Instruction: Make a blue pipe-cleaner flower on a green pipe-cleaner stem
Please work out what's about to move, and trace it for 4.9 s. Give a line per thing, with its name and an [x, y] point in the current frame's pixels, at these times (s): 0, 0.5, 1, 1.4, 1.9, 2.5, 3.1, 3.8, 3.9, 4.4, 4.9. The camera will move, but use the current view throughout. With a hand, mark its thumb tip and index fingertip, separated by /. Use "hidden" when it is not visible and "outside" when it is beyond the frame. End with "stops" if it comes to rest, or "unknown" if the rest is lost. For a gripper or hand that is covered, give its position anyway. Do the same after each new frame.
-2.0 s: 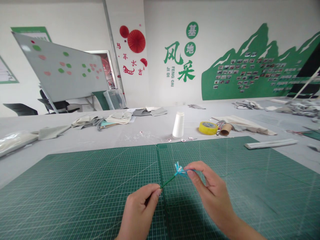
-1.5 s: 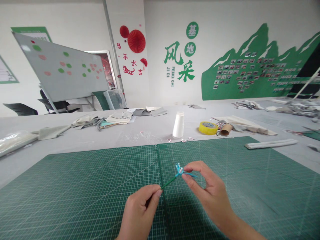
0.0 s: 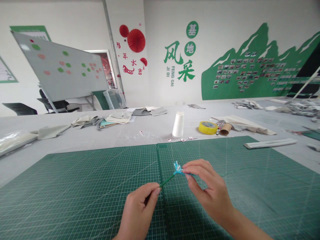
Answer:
blue pipe-cleaner flower with green stem: [177, 173] [176, 173] [178, 174] [178, 174] [178, 174] [180, 175] [183, 178] [179, 174] [179, 173] [180, 171] [182, 175]
left hand: [158, 188]/[162, 194] [159, 189]/[163, 194] [159, 190]/[164, 193] [159, 190]/[164, 194] [160, 191]/[164, 194] [159, 193]/[165, 192] [161, 194]/[167, 197] [163, 191]/[166, 200] [163, 190]/[166, 200] [162, 191]/[164, 196] [163, 192]/[164, 200]
right hand: [189, 174]/[183, 174] [193, 176]/[183, 177] [195, 174]/[185, 176] [194, 171]/[185, 171] [188, 174]/[183, 174] [187, 173]/[182, 176] [187, 168]/[186, 175] [166, 198]/[163, 187] [165, 195]/[165, 192] [168, 189]/[170, 196] [166, 192]/[168, 198]

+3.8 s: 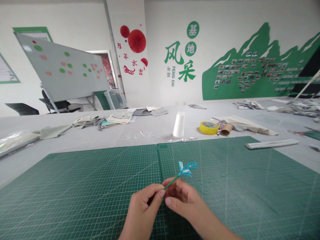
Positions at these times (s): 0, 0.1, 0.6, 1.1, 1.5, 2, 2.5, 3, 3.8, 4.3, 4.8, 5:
blue pipe-cleaner flower with green stem: [180, 174] [180, 173] [181, 171] [183, 176] [199, 200] [205, 237] [195, 204] [180, 173] [190, 182] [191, 201] [192, 222] [186, 206]
left hand: [164, 191]/[167, 201] [164, 190]/[167, 200] [163, 191]/[165, 196] [164, 192]/[165, 200] [168, 205]/[167, 215] [165, 223]/[166, 239] [159, 205]/[156, 219] [157, 184]/[157, 197] [164, 194]/[161, 203] outside [155, 214]/[153, 231] [154, 200]/[153, 215]
right hand: [167, 199]/[164, 187] [167, 195]/[166, 193] [169, 189]/[171, 196] [167, 192]/[169, 198] [171, 198]/[171, 202] [174, 197]/[176, 202] [179, 197]/[179, 206] [174, 206]/[174, 217] [169, 201]/[172, 206] [170, 208]/[173, 212] [175, 197]/[176, 208] [177, 199]/[176, 208]

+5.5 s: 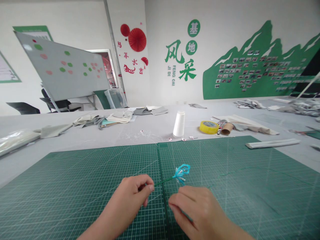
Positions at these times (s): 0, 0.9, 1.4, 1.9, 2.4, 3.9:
blue pipe-cleaner flower with green stem: [175, 176] [182, 177] [199, 229] [192, 233] [177, 191] [202, 238]
left hand: [152, 185]/[151, 198] [160, 190]/[156, 198] [160, 222]/[159, 234] [152, 224]/[151, 238] [149, 197]/[148, 211] [155, 227]/[156, 237]
right hand: [175, 203]/[172, 213] [168, 198]/[168, 206] [170, 193]/[169, 200] [173, 192]/[175, 204] [172, 210]/[171, 222] [170, 193]/[172, 200]

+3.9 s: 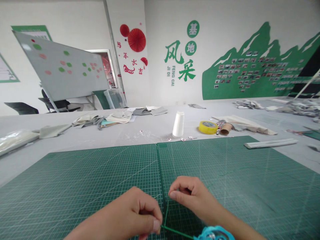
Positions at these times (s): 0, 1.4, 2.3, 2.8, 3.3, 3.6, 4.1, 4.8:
blue pipe-cleaner flower with green stem: [201, 237] [176, 174] [184, 178] [190, 194] [186, 191] [182, 176] [183, 178] [187, 184]
left hand: [155, 226]/[156, 236] [151, 184]/[148, 198] [158, 189]/[159, 193] [163, 203]/[162, 212] [160, 199]/[155, 210] [161, 190]/[159, 200] [163, 191]/[165, 204] [159, 198]/[159, 204]
right hand: [170, 193]/[171, 200] [172, 210]/[173, 223] [167, 204]/[170, 215] [166, 203]/[166, 210] [194, 155]/[190, 160] [187, 168]/[182, 166] [161, 207]/[160, 198] [164, 192]/[171, 198]

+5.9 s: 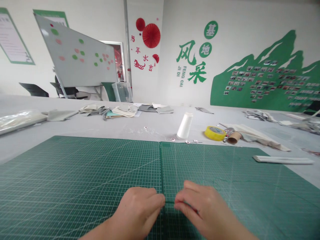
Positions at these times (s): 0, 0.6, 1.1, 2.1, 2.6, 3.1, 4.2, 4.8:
blue pipe-cleaner flower with green stem: [170, 202] [180, 180] [177, 176] [174, 174] [172, 170] [182, 176] [183, 174] [187, 179]
left hand: [159, 202]/[157, 216] [155, 187]/[156, 197] [153, 184]/[154, 195] [155, 183]/[149, 198] [154, 180]/[145, 193] [162, 186]/[162, 206] [162, 188]/[159, 195] [164, 191]/[161, 199]
right hand: [178, 203]/[178, 211] [177, 206]/[174, 216] [179, 199]/[176, 208] [184, 191]/[183, 196] [181, 199]/[186, 201] [162, 211]/[160, 184] [171, 189]/[170, 198] [168, 190]/[169, 197]

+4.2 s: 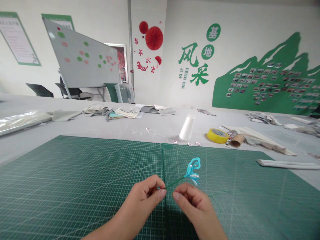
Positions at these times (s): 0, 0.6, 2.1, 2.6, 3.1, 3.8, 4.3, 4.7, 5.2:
blue pipe-cleaner flower with green stem: [186, 176] [190, 182] [185, 189] [181, 178] [183, 175] outside [186, 192] [183, 182] [182, 176]
left hand: [165, 190]/[162, 197] [167, 193]/[164, 201] [157, 192]/[156, 204] [158, 184]/[154, 198] [161, 185]/[160, 195] [162, 228]/outside [158, 196]/[157, 210] [158, 190]/[158, 202] [160, 188]/[159, 198]
right hand: [174, 192]/[173, 201] [171, 192]/[172, 199] [181, 204]/[178, 213] [178, 209]/[174, 220] [175, 201]/[175, 213] [176, 195]/[179, 206] [181, 207]/[179, 219] [180, 208]/[178, 221] [177, 205]/[177, 215]

